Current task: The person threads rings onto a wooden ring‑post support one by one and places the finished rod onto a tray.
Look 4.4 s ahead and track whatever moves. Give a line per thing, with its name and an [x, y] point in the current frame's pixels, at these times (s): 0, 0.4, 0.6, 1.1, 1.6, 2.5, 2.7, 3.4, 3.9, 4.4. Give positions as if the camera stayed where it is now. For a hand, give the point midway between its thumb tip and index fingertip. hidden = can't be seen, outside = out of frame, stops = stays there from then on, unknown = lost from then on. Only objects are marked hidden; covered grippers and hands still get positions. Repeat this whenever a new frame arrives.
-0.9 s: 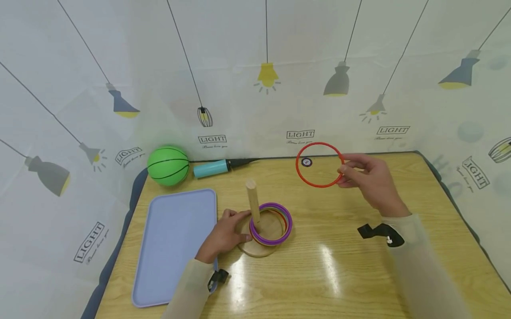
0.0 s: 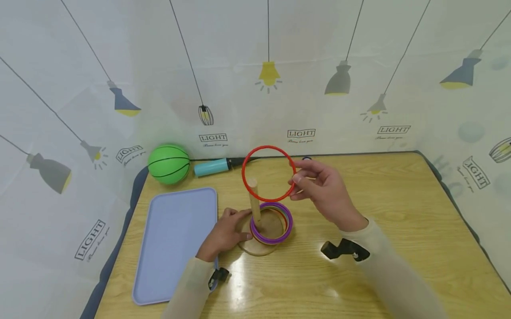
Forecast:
red plastic ring: [269, 174] [263, 195] [264, 203] [271, 218] [271, 222] stops
left hand: [253, 219] [253, 219] [253, 219] [253, 219] [253, 219] [242, 221] [230, 221] [173, 219] [155, 225] [152, 234]
right hand: [292, 172] [283, 188] [282, 194] [286, 208] [287, 210] [289, 202] [282, 201] [257, 207] [256, 209] [255, 211]

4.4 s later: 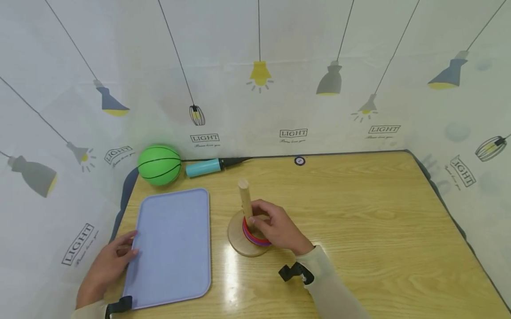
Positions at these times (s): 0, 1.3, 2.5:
red plastic ring: [261, 225] [251, 224] [236, 223]
wooden ring post with round base and stacked rings: [249, 222] [241, 221] [227, 220]
light blue plastic tray: [171, 245] [201, 240] [241, 235]
left hand: [144, 236] [172, 232] [208, 224]
right hand: [247, 212] [237, 210] [224, 208]

